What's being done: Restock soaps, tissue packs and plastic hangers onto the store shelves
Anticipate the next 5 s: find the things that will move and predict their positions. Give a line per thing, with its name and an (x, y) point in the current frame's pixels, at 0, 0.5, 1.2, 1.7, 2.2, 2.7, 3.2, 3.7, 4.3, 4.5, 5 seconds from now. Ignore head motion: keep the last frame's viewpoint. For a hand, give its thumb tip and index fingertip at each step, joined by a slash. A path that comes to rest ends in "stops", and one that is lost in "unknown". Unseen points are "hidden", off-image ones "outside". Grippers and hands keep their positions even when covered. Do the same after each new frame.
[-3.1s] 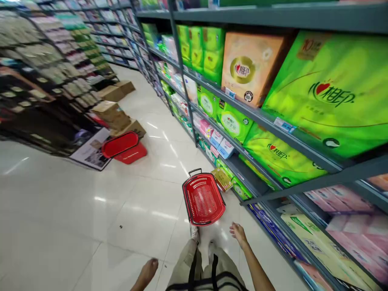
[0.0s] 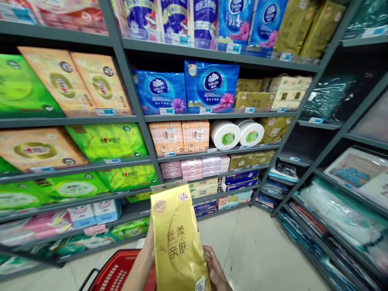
gold tissue pack: (179, 241) (199, 228) (246, 218) (268, 191) (270, 156) (280, 141) (288, 72) (273, 78) (273, 82) (272, 82) (270, 80)
left hand: (158, 209)/(175, 212) (169, 204)/(187, 199) (210, 197)/(211, 191) (242, 178)/(236, 177) (247, 156)/(238, 154) (259, 142)/(248, 138) (269, 80)/(261, 69) (257, 85)/(248, 75) (251, 89)/(251, 72) (252, 87)/(250, 71) (251, 89)/(252, 77)
right hand: (215, 274)/(201, 247) (232, 264)/(226, 248) (279, 229)/(279, 223) (292, 197)/(286, 201) (302, 157)/(294, 156) (294, 147)/(290, 143) (301, 81)/(302, 72) (286, 85)/(290, 75) (287, 85)/(288, 77) (287, 83)/(287, 77) (281, 86)/(288, 75)

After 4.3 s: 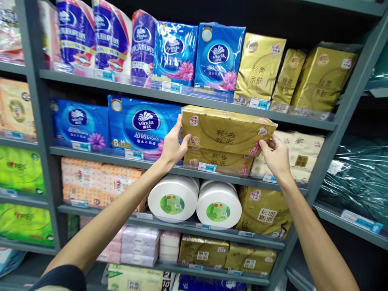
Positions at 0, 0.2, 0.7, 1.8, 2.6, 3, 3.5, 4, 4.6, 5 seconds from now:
left hand: (189, 136)/(182, 113) (191, 134)/(184, 112) (196, 137)/(194, 121) (207, 151)/(208, 134) (188, 154)/(188, 153) (188, 155)/(187, 158) (188, 157)/(189, 157) (188, 160)/(187, 157) (201, 162)/(201, 164) (201, 162)/(200, 166)
right hand: (259, 141)/(262, 130) (259, 139)/(263, 129) (250, 141)/(261, 126) (234, 154)/(244, 138) (240, 163)/(241, 156) (248, 158)/(249, 157) (246, 160)/(248, 158) (245, 162)/(251, 158) (214, 166)/(215, 167) (216, 164)/(215, 168)

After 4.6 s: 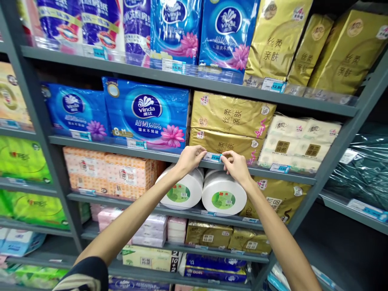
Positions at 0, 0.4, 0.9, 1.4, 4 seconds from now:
right hand: (221, 156)/(221, 157) (223, 153)/(221, 157) (223, 154)/(221, 155) (243, 150)/(243, 147) outside

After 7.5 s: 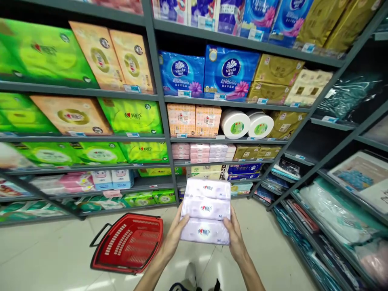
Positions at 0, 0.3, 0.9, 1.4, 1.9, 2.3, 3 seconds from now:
lavender tissue multipack: (206, 210) (203, 199) (207, 189) (204, 192) (208, 208) (225, 230) outside
left hand: (187, 213)/(187, 200) (188, 198)/(188, 191) (197, 187)/(191, 182) (193, 192)/(189, 187) (194, 206)/(194, 202) (214, 231)/(207, 222) outside
right hand: (226, 216)/(228, 201) (221, 198)/(220, 192) (223, 186)/(220, 183) (221, 187)/(218, 183) (224, 206)/(225, 201) (247, 231)/(242, 219) outside/(303, 286)

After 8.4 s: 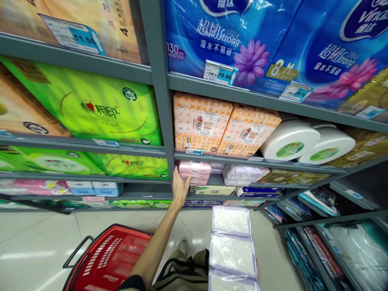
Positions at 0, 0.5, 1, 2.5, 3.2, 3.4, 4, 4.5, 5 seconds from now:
lavender tissue multipack: hidden hidden (230, 245) (228, 194) (225, 193) (224, 191) (229, 196) (223, 185) (220, 176)
left hand: (190, 176)/(176, 166) (205, 189)/(216, 179) (207, 197)/(212, 192) (216, 207)/(214, 193) (214, 203)/(209, 192) (214, 202)/(208, 192) (216, 209)/(212, 195) (214, 195)/(208, 184) (207, 186)/(204, 187)

